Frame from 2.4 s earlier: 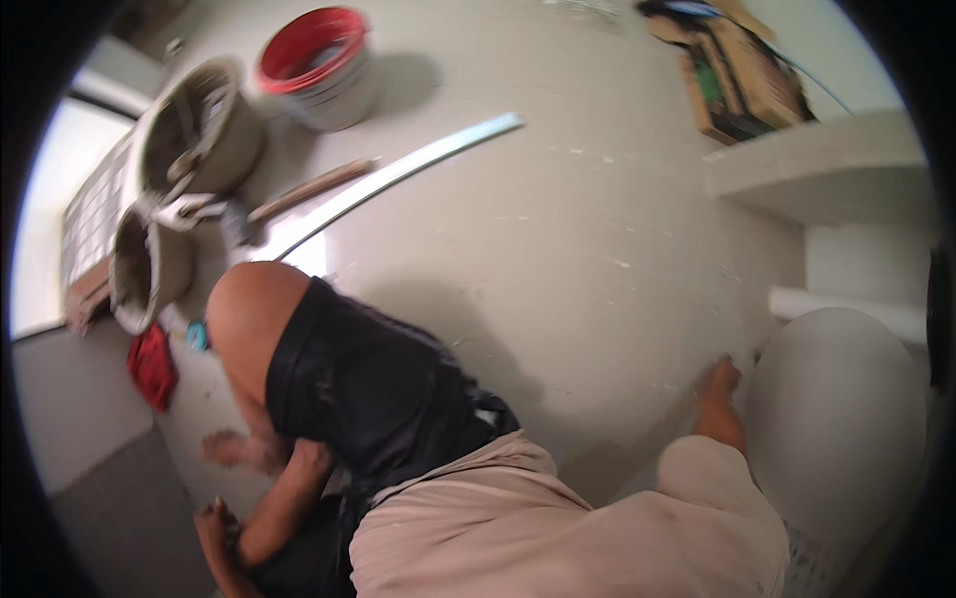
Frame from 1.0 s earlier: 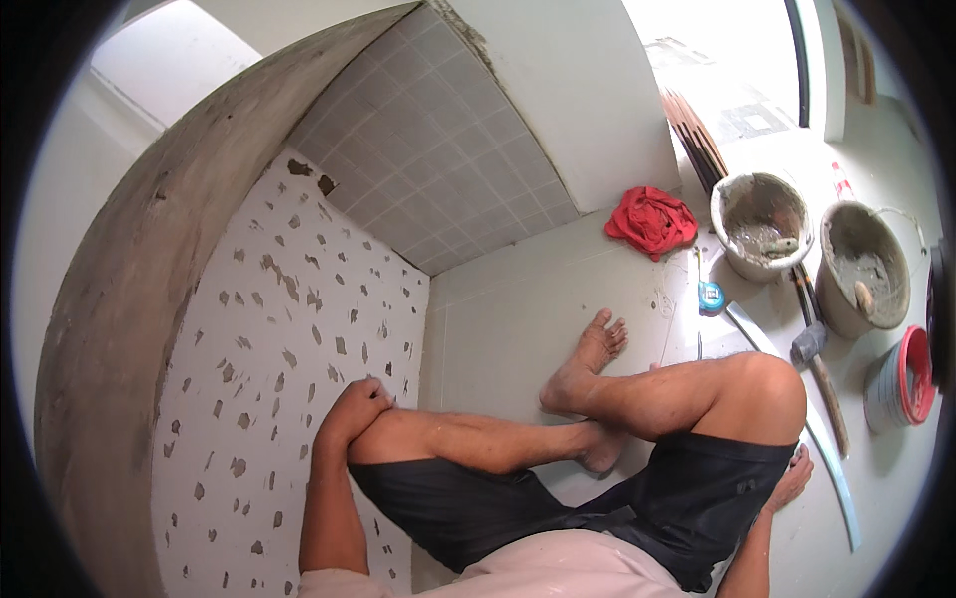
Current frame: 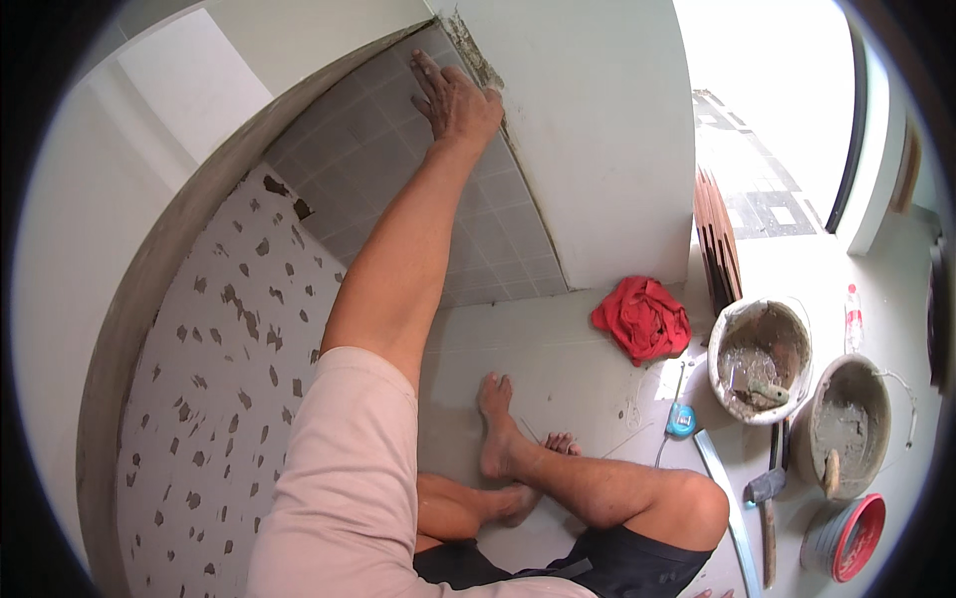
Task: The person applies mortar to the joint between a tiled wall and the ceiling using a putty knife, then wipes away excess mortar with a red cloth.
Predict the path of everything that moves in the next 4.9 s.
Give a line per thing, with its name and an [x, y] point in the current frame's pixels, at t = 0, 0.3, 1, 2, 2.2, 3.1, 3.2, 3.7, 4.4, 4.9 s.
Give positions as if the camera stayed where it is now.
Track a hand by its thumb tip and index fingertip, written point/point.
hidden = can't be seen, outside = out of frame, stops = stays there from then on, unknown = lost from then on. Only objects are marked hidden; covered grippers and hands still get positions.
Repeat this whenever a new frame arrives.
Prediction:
green-handled putty knife: [762, 395] [762, 395] [762, 395] [762, 395] [762, 395] [777, 407] [769, 416] [758, 424] [508, 55] [493, 35]
left hand: [490, 88]/[442, 69] [493, 81]/[462, 65] [461, 109]/[452, 70] [331, 372]/[332, 372] [340, 372]/[343, 373] [342, 378]/[346, 381] [339, 377]/[345, 380] [325, 394]/[331, 390] [340, 391]/[345, 399] [346, 383]/[349, 391]

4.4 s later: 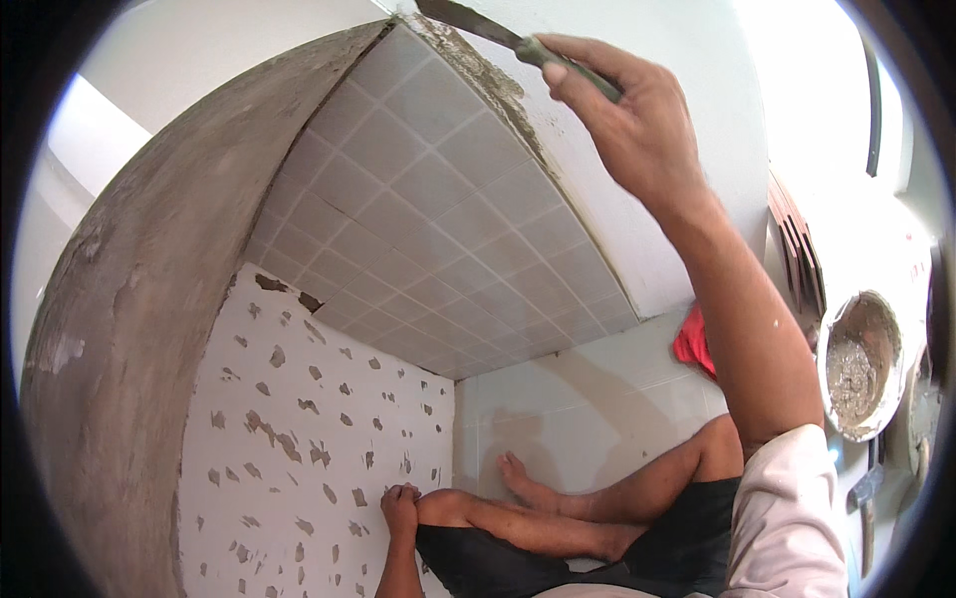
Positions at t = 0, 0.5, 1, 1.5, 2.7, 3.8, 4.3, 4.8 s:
green-handled putty knife: [518, 45] [482, 24] [490, 21] [497, 32] [481, 60] [552, 165] [697, 302] [902, 475]
left hand: [407, 486]/[415, 491] [413, 477]/[417, 483] [414, 477]/[418, 482] [410, 481]/[415, 483] [411, 477]/[415, 480] [412, 475]/[416, 483] [401, 479]/[406, 479] [394, 463]/[399, 465]
right hand: [556, 70]/[547, 49] [510, 37]/[498, 20] [523, 35]/[511, 18] [531, 44]/[516, 28] [499, 87]/[495, 47] [573, 209]/[570, 185] [706, 354]/[724, 320] [882, 508]/[891, 497]

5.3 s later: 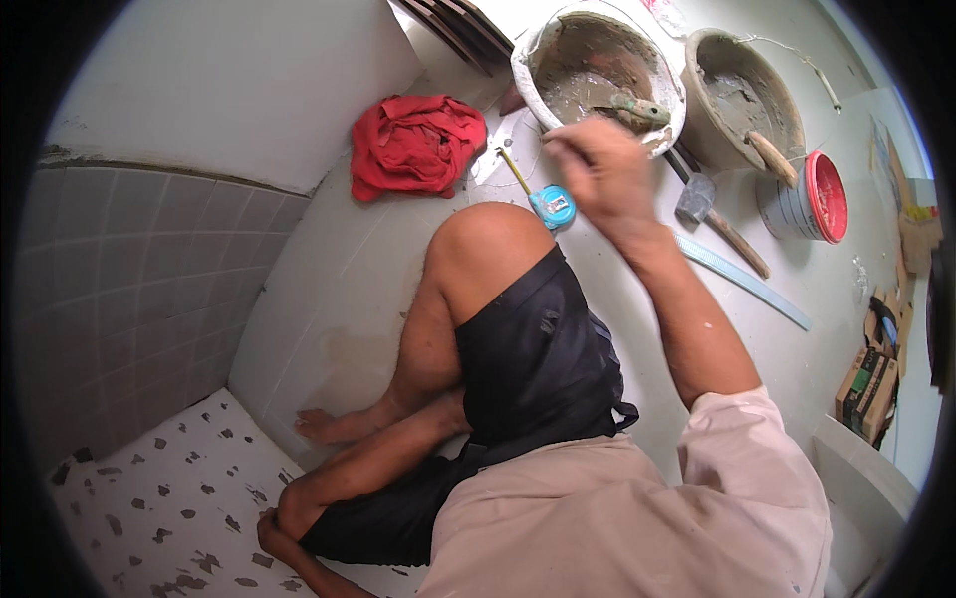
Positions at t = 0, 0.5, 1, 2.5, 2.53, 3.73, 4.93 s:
red cloth: [415, 145] [384, 149] hidden [82, 149] [89, 140] [120, 166] [200, 151]
right hand: [559, 146]/[557, 139] [416, 118]/[420, 109] unknown

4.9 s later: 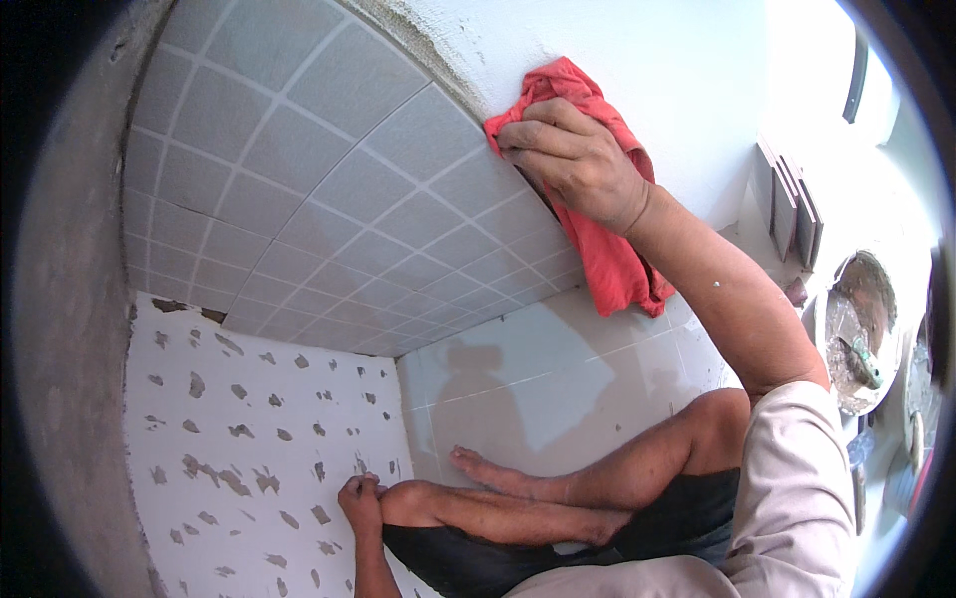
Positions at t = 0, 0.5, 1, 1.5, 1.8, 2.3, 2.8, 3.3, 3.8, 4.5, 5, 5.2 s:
red cloth: [602, 209] [658, 264] [666, 299] [660, 300] [668, 299] [661, 323] [627, 284] [738, 205] [715, 281] stops
left hand: [368, 476]/[376, 483] [363, 481]/[372, 485] [362, 476]/[372, 482] [366, 474]/[372, 476] [368, 480]/[375, 483] [354, 483]/[351, 480] [339, 489]/[347, 501] [351, 481]/[356, 492] [349, 493]/[349, 496] [360, 491]/[370, 506] [364, 493]/[361, 491] [368, 490]/[363, 488]
right hand: [529, 163]/[522, 154] [693, 225]/[689, 212] [675, 317]/[672, 284] [662, 303]/[664, 292] [671, 269]/[671, 265] [651, 341]/[644, 289] [662, 287]/[650, 247] [766, 241]/[776, 201] [658, 381]/[661, 374] [605, 413]/[604, 401] [613, 414]/[612, 404] [615, 411]/[612, 400]

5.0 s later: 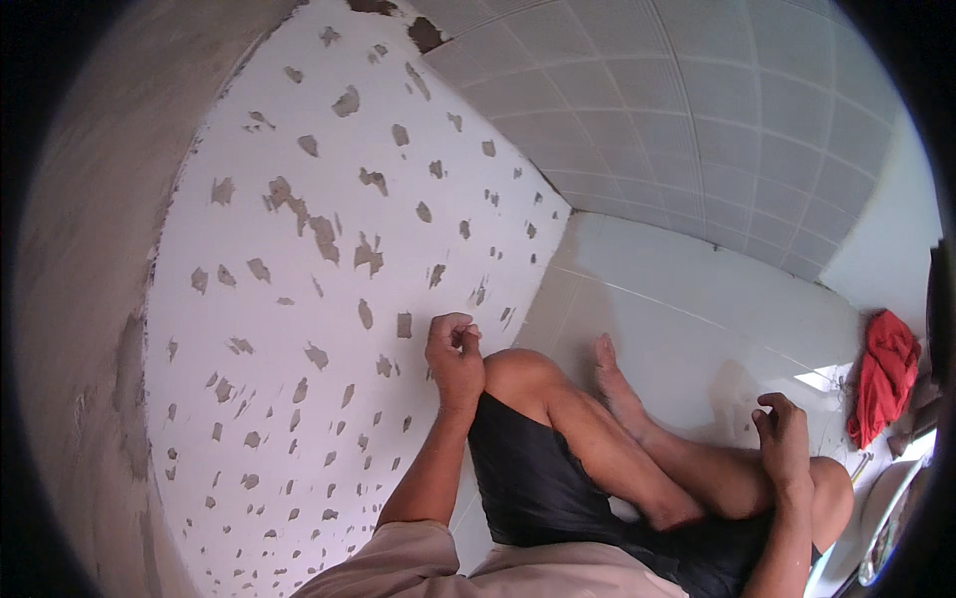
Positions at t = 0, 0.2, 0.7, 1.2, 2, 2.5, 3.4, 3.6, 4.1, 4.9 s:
left hand: [468, 328]/[467, 324] [475, 327]/[472, 321] [427, 281]/[395, 253] [276, 140]/[263, 126] [479, 337]/[477, 330] [513, 356]/[504, 347] [501, 356]/[489, 344] [501, 351]/[494, 342] stops

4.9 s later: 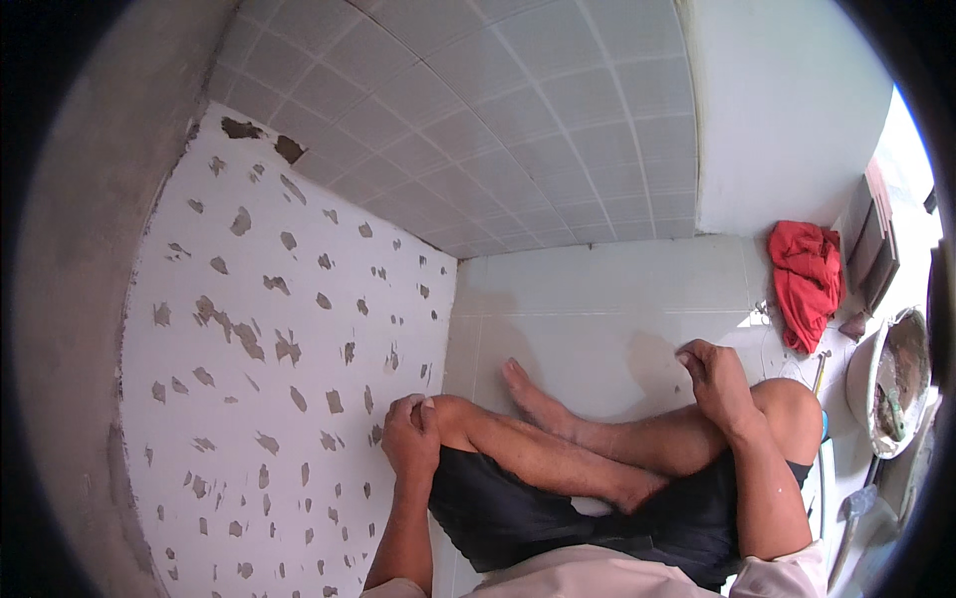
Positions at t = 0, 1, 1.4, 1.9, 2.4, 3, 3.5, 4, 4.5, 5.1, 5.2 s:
blue tape measure: [825, 426] [825, 426] [825, 426] [825, 426] [825, 426] [825, 426] [820, 434] [851, 456] [687, 460] [680, 419] [659, 425]
black pen with white ends: hidden [799, 525] [799, 525] [799, 525] [799, 525] [792, 509] [797, 494] stops
left hand: [427, 403]/[419, 399] [407, 398]/[400, 395] [416, 387]/[405, 385] [462, 349]/[455, 341] [522, 366]/[508, 367] [520, 365]/[513, 363] [520, 372]/[514, 371] [583, 392]/[583, 391] [661, 354]/[659, 316] [631, 359]/[649, 353] [620, 362]/[655, 370]
right hand: [685, 358]/[687, 356] [657, 374]/[658, 358] [646, 364]/[650, 357] [650, 346]/[652, 345] [749, 326]/[749, 320] [789, 512]/[791, 516] [800, 451]/[821, 439] [834, 457]/[849, 426] [660, 458]/[682, 421] [667, 430]/[699, 378] [646, 434]/[678, 384]

